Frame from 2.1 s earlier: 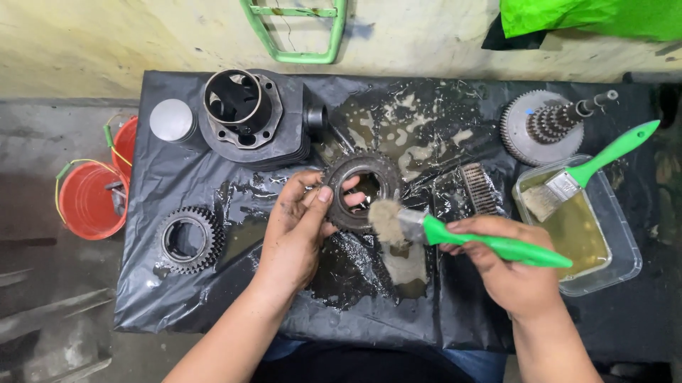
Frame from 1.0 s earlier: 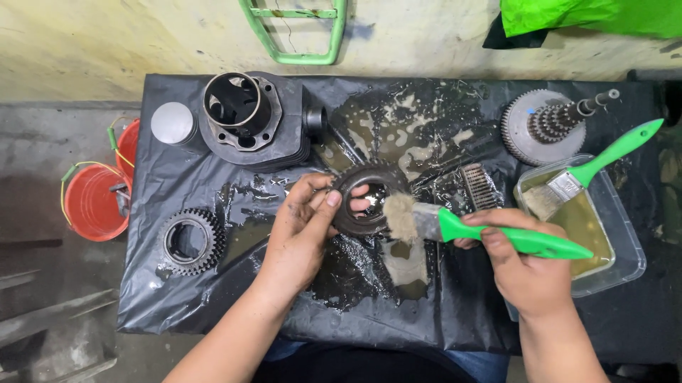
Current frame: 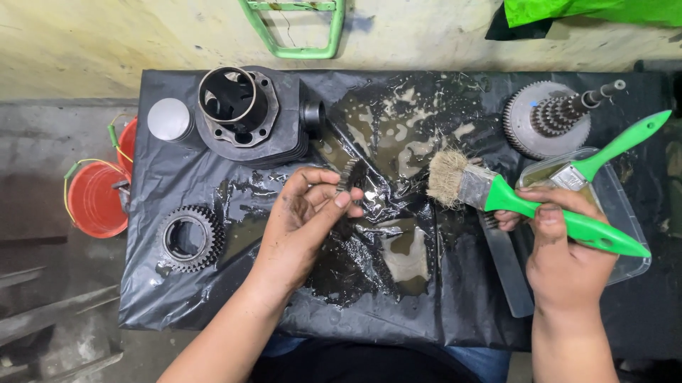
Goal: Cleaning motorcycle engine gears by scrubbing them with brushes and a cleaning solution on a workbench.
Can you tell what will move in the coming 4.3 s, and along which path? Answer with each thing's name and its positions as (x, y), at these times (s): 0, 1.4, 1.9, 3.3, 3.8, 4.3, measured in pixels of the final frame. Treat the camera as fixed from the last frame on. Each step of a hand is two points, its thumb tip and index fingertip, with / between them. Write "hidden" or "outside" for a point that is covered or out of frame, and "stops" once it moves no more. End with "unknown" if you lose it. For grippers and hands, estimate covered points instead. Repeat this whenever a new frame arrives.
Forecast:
dark flat ring gear: (350, 185) (347, 207) (355, 207) (361, 203) (361, 204) (364, 212)
wide green brush with frayed bristles: (522, 206) (518, 210) (522, 214) (460, 249) (504, 229) (507, 224)
left hand: (344, 199)/(338, 183) (342, 188)/(342, 212) (337, 186)/(346, 193) (333, 173)/(332, 198) (329, 168)/(323, 194) (336, 176)/(332, 198)
right hand: (545, 209)/(524, 197) (538, 215)/(522, 201) (545, 221)/(526, 205) (471, 253)/(458, 239) (529, 241)/(506, 224) (526, 240)/(507, 222)

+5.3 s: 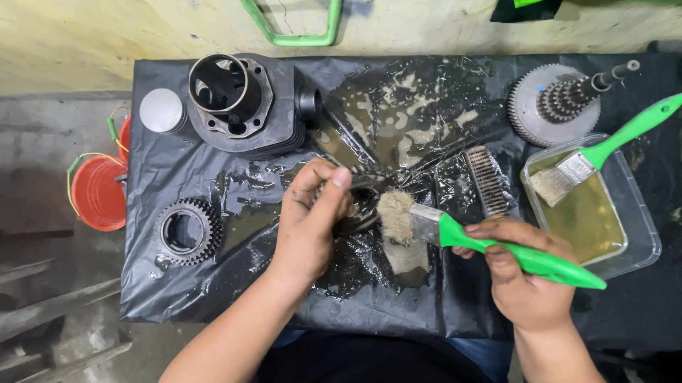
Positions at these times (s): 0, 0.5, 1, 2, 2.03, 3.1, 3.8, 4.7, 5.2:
dark flat ring gear: (360, 202) (355, 187) (360, 204) (373, 179) (373, 179) (376, 178) (377, 175) (384, 187) (354, 210)
wide green brush with frayed bristles: (474, 242) (516, 223) (518, 225) (442, 262) (438, 260) (468, 243) (457, 226) (526, 217) (529, 219)
left hand: (345, 174)/(338, 195) (366, 187)/(364, 170) (362, 179)/(376, 160) (302, 161)/(353, 147) (300, 162)/(353, 147) (329, 180)/(355, 156) (336, 187)/(350, 158) (357, 194)/(364, 170) (360, 201)/(370, 191)
right hand: (497, 247)/(480, 232) (532, 230)/(516, 214) (531, 228)/(514, 213) (451, 277)/(436, 253) (448, 274)/(434, 250) (461, 236)/(456, 229) (454, 229)/(455, 219) (532, 212)/(526, 202) (536, 219)/(528, 207)

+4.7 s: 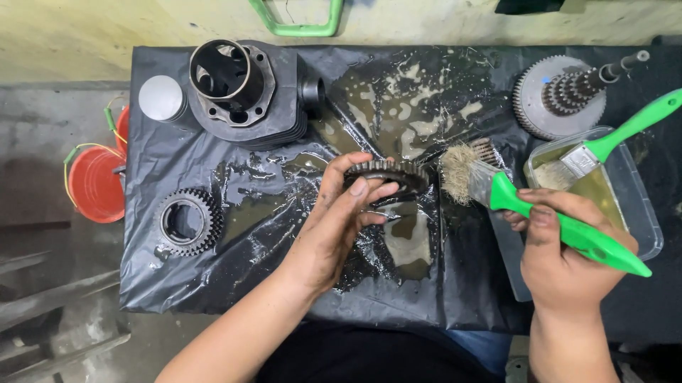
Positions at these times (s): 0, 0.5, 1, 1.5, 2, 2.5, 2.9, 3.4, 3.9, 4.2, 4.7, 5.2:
dark flat ring gear: (388, 179) (357, 201) (359, 203) (366, 203) (365, 201) (357, 194) (371, 213) (375, 221) (380, 222) (382, 224) (380, 218) (377, 196)
wide green brush with frayed bristles: (531, 210) (534, 212) (515, 219) (497, 218) (488, 228) (553, 211) (556, 211) (475, 216) (496, 197) (475, 207) (499, 194) (505, 194)
left hand: (360, 185)/(367, 161) (363, 192)/(373, 182) (345, 173)/(338, 197) (347, 166)/(378, 158) (345, 167)/(375, 157) (384, 222)/(395, 193) (368, 221)/(413, 232) (374, 234)/(417, 247) (383, 240)/(419, 246) (390, 244)/(421, 248) (393, 238)/(420, 243) (378, 194)/(429, 211)
right hand: (537, 204)/(530, 194) (541, 211)/(533, 200) (529, 221)/(513, 209) (504, 230)/(491, 208) (508, 241)/(488, 220) (586, 223)/(561, 201) (593, 222)/(568, 206) (498, 222)/(478, 204) (516, 210)/(500, 190) (499, 211)/(479, 196) (524, 206)/(508, 185) (534, 203)/(514, 186)

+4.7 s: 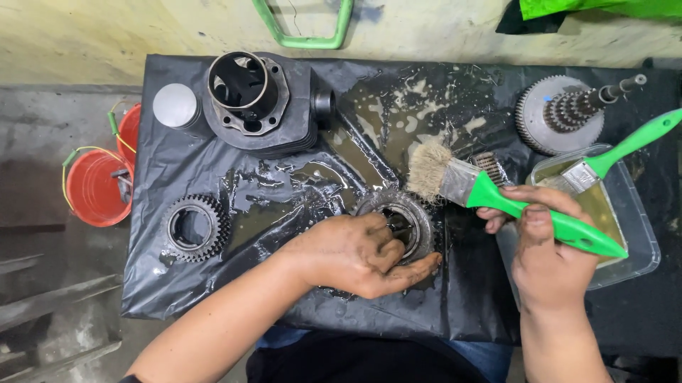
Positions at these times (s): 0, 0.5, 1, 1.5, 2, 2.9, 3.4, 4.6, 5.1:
dark flat ring gear: (392, 227) (389, 205) (406, 186) (382, 160) (373, 162) (395, 171) (396, 167) (403, 169) (400, 171)
wide green brush with frayed bristles: (508, 205) (514, 206) (552, 191) (539, 194) (518, 189) (530, 185) (529, 184) (595, 181) (649, 204)
left hand: (404, 246)/(432, 251) (389, 203)/(440, 221) (435, 184)/(450, 160) (382, 131)/(397, 131) (386, 139)/(399, 136) (390, 195)/(381, 170) (414, 176)/(374, 173) (402, 183)/(396, 166) (392, 180)/(400, 150)
right hand: (534, 217)/(517, 197) (543, 215)/(523, 199) (593, 208)/(565, 185) (569, 208)/(543, 185) (538, 206)/(524, 183) (552, 210)/(543, 180) (553, 207)/(542, 180) (634, 215)/(622, 186) outside/(672, 205)

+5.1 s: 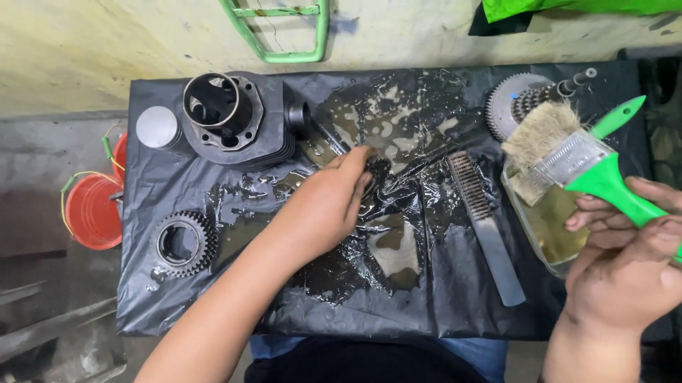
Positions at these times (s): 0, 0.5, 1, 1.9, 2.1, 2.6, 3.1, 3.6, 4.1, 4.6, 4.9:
dark flat ring gear: (373, 172) (363, 182) (343, 188) (336, 207) (334, 203) (341, 200) (351, 198) (356, 216) (348, 229) (332, 212) (347, 208)
wide green brush with frayed bristles: hidden hidden hidden outside hidden outside (657, 219) (635, 238) stops
narrow green paintbrush: (600, 130) (600, 130) (600, 130) (600, 130) (600, 130) (600, 130) (600, 130) (600, 130) (573, 151) (606, 163) (608, 175)
left hand: (365, 182)/(372, 153) (359, 159)/(356, 160) (332, 189)/(344, 163) (306, 202)/(308, 188) (299, 199)/(313, 186) (308, 202)/(320, 184) (316, 199)/(322, 183) (329, 218)/(336, 207) (330, 234)/(337, 221) (319, 226)/(322, 213) (335, 225)/(333, 206)
right hand: (674, 220)/(633, 186) (641, 232)/(611, 203) (669, 233)/(632, 205) outside outside outside (681, 252)/(672, 230) (661, 242)/(651, 239) (589, 121)/(617, 129) (637, 150)/(660, 148) (611, 171)/(614, 170)

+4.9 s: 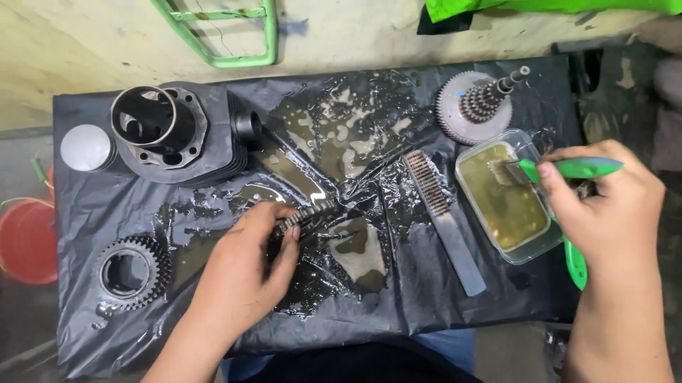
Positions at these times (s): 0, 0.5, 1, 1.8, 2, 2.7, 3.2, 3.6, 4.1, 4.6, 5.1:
dark flat ring gear: (305, 219) (324, 210) (312, 203) (301, 203) (299, 203) (287, 213) (281, 210) (260, 223) (242, 228) (246, 224) (246, 221)
narrow green paintbrush: (543, 170) (559, 184) (574, 183) (407, 105) (399, 167) (378, 81) (401, 173) (365, 179) (364, 105) (349, 151) (363, 134)
left hand: (293, 237)/(290, 218) (314, 236)/(319, 199) (303, 219)/(309, 193) (295, 223)/(302, 202) (286, 224)/(299, 200) (278, 238)/(288, 210) (276, 234)/(279, 193) (250, 243)/(268, 207) (230, 243)/(239, 204) (237, 239)/(241, 196) (242, 238)/(244, 198)
right hand: (549, 162)/(551, 161) (570, 172)/(567, 177) (589, 172)/(583, 174) (417, 112)/(415, 102) (408, 171)/(400, 162) (387, 90)/(384, 73) (423, 172)/(413, 166) (376, 183)/(366, 176) (376, 109)/(373, 102) (359, 153)/(355, 148) (376, 136)/(372, 128)

